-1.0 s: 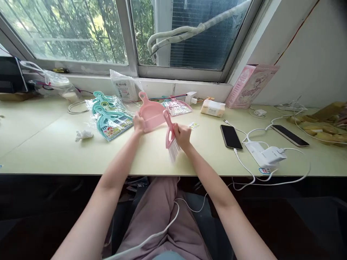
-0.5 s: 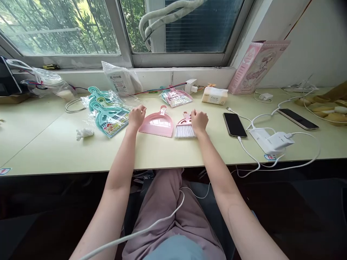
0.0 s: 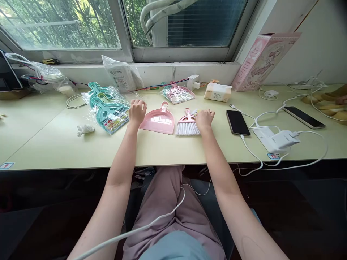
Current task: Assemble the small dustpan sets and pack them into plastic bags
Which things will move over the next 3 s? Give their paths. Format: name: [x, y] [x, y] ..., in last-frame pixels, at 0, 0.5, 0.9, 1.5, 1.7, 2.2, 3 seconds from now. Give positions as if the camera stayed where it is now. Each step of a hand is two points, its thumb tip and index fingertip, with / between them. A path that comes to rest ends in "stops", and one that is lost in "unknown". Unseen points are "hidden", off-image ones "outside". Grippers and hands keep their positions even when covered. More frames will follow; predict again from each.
small pink dustpan: [159, 121] [151, 109] [166, 115] [174, 117] [174, 117] [175, 118] [170, 116]
small pink brush with white bristles: [188, 123] [183, 118] [173, 115] [175, 115] [175, 115] [175, 116] [170, 116]
left hand: [146, 105]/[148, 105] [137, 103]/[139, 101] [160, 104]/[164, 104] [171, 108]/[172, 109] [172, 109]/[172, 112] [172, 109]/[172, 112] [167, 114]/[169, 111]
right hand: [197, 115]/[196, 117] [187, 108]/[187, 107] [181, 108]/[179, 106] [180, 107]/[180, 106] [179, 108]/[179, 109] [179, 108]/[179, 109] [189, 109]/[189, 108]

